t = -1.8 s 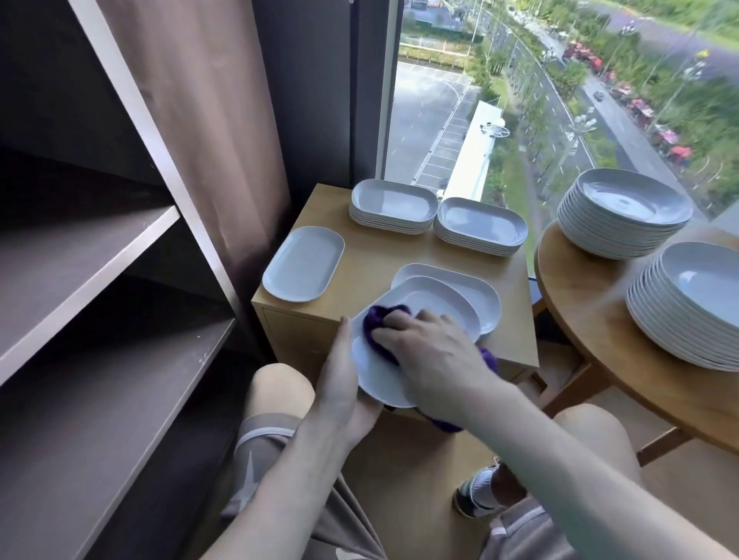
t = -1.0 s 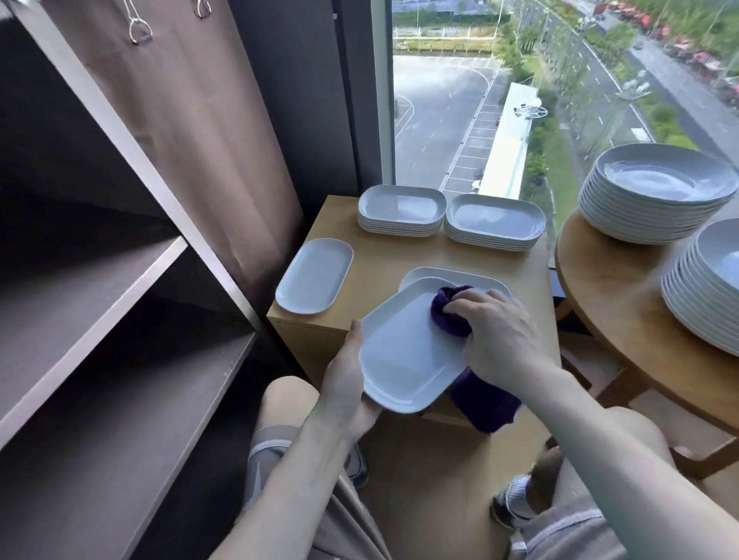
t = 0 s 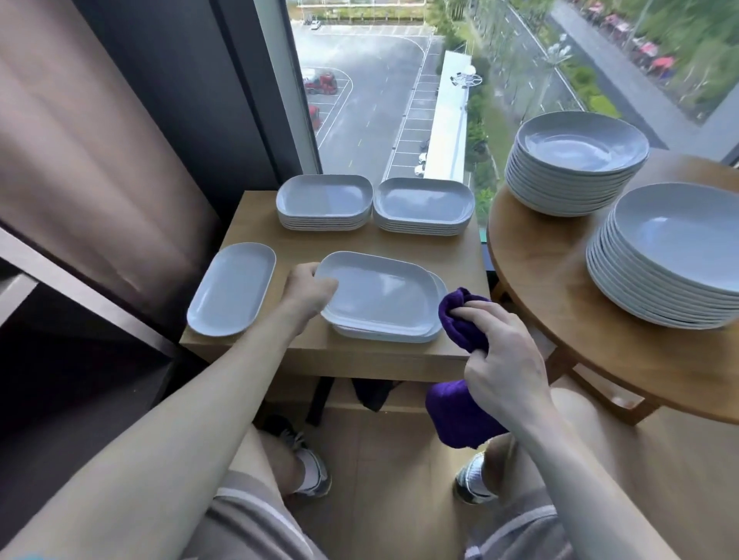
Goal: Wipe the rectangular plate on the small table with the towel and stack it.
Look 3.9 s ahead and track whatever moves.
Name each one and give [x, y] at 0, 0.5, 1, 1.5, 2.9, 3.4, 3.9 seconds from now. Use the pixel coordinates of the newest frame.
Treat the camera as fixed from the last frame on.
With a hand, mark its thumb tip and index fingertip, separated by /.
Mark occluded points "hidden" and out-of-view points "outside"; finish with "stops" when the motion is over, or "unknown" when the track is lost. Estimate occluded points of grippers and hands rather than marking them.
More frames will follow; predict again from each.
purple towel: [462, 387] [442, 395] [367, 407] [361, 428] [360, 434] [305, 454] [346, 423]
white rectangular plate: [231, 289] [231, 289] [236, 287] [239, 291] hidden hidden [304, 387]
left hand: [331, 286]/[337, 288] [342, 288]/[340, 280] [237, 322]/[247, 335] [220, 326]/[221, 315] unknown
right hand: [482, 352]/[454, 310] [463, 364]/[430, 323] [385, 381]/[351, 343] [373, 395]/[334, 356] [315, 352]/[318, 317] [271, 432]/[284, 424] [293, 364]/[289, 346]

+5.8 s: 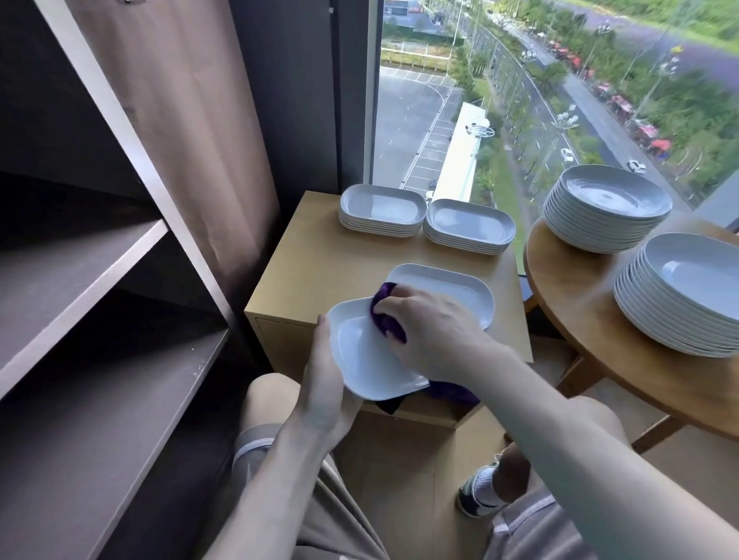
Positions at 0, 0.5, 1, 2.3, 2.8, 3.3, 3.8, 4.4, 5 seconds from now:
purple towel: [395, 323] [408, 416] [385, 322] [485, 439] [524, 378] [518, 364] [511, 373] [514, 325] [526, 331]
white rectangular plate: [383, 346] [392, 347] [401, 348] [468, 330] [463, 271] [465, 277] [460, 284] [469, 282] [469, 282]
right hand: [387, 321]/[378, 317] [388, 376]/[375, 371] [376, 324]/[375, 319] [448, 353]/[442, 349] [524, 321]/[520, 307] [522, 316]/[517, 305] [508, 328]/[502, 315] [512, 287]/[509, 275] [526, 290]/[521, 280]

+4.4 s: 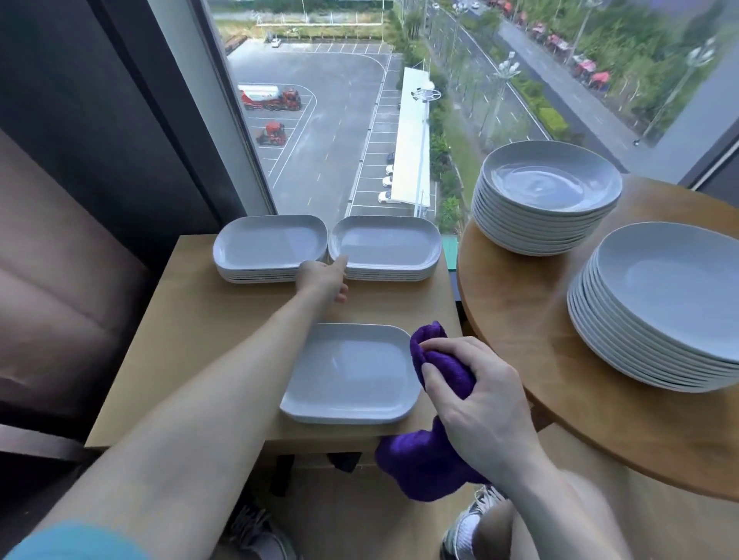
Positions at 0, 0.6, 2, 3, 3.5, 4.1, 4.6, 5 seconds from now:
purple towel: [433, 433] [452, 439] outside outside [356, 531] outside outside outside
white rectangular plate: [385, 242] [385, 241] [258, 501] [267, 470] [265, 509] [241, 494] [273, 504] [242, 484]
left hand: [344, 258]/[345, 279] [348, 248]/[346, 249] [201, 543]/[240, 472] [121, 500]/[235, 497] [138, 513]/[235, 469] [109, 501]/[195, 459] [155, 515]/[242, 467] [94, 512]/[195, 455]
right hand: [426, 368]/[419, 351] [445, 371]/[437, 354] outside/[246, 460] outside [300, 469]/[298, 419] [303, 516]/[309, 495] outside/[191, 478] outside

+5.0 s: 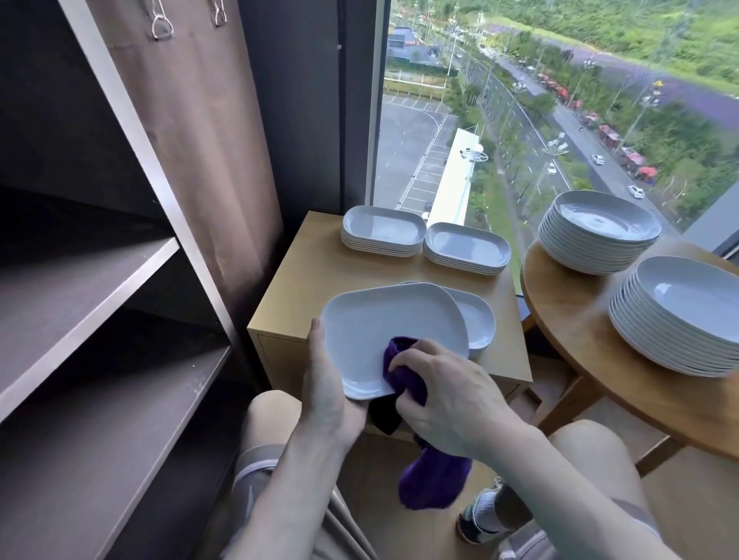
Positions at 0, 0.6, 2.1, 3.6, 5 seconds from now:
purple towel: [421, 445] [421, 421] [476, 390] [497, 396] [529, 358]
white rectangular plate: [394, 338] [422, 350] [400, 343] [425, 326] [454, 320]
left hand: [325, 319]/[366, 316] [349, 324]/[386, 321] [338, 314]/[381, 312] [382, 309]/[398, 315] [419, 262]/[415, 263]
right hand: [398, 390]/[389, 368] [362, 349]/[363, 335] [441, 323]/[446, 318] [494, 352]/[488, 330] [536, 324]/[528, 301]

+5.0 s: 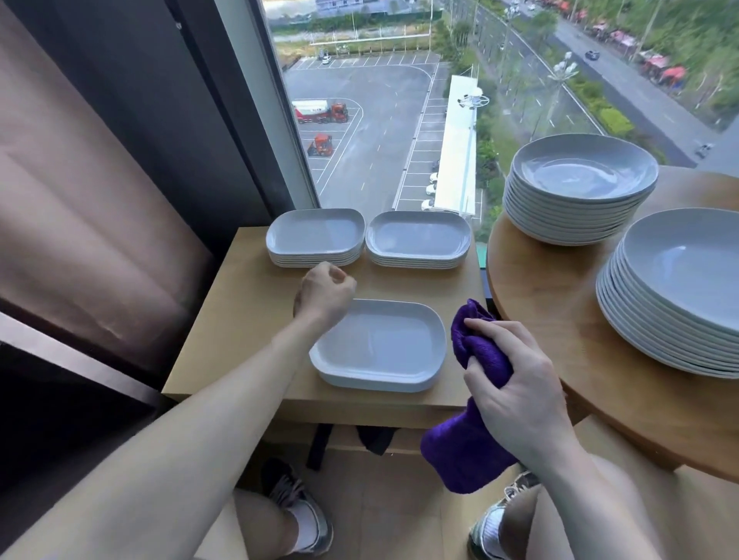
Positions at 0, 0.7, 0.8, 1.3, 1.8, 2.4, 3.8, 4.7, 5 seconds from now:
purple towel: [468, 410] [469, 360] [469, 359] [486, 367] [424, 472] outside [295, 496] [292, 492] [245, 491]
white rectangular plate: [418, 234] [417, 237] [417, 237] [418, 242] [376, 333] [297, 425] [278, 422] [267, 433] [272, 417]
left hand: [347, 278]/[343, 279] [382, 256]/[371, 252] [381, 257]/[375, 249] [395, 261]/[395, 243] [372, 394]/[374, 323] [244, 442]/[270, 405] [266, 452]/[263, 417] [257, 446]/[291, 418] [255, 445]/[265, 423]
right hand: [472, 360]/[463, 323] [463, 305]/[454, 275] [466, 306]/[457, 277] [486, 319]/[473, 290] [437, 374]/[397, 326] [226, 481]/[211, 394] [274, 454]/[309, 453] [315, 392]/[319, 385] outside/[235, 438]

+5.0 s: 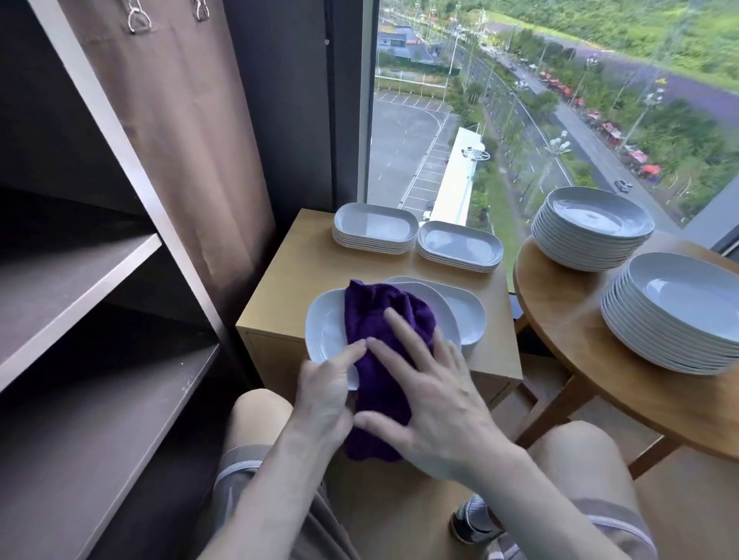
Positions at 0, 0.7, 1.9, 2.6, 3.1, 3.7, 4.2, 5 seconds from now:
purple towel: [381, 364] [433, 356] [366, 391] [436, 344] [363, 404] [404, 342] [375, 395] [361, 385]
white rectangular plate: [379, 333] [404, 345] [418, 356] [395, 364] [384, 350] [379, 355] [375, 341] [400, 349]
left hand: [370, 347]/[375, 335] [364, 334]/[386, 323] [340, 345]/[381, 339] [339, 332]/[372, 337] [310, 336]/[351, 342] [320, 322]/[359, 327] [299, 322]/[340, 318] [322, 320]/[375, 331]
right hand: [359, 407]/[372, 331] [421, 356]/[431, 318] [348, 385]/[344, 344] [432, 354]/[427, 338] [364, 422]/[343, 386] [399, 352]/[388, 321] [377, 407]/[364, 380] [353, 403]/[339, 362]

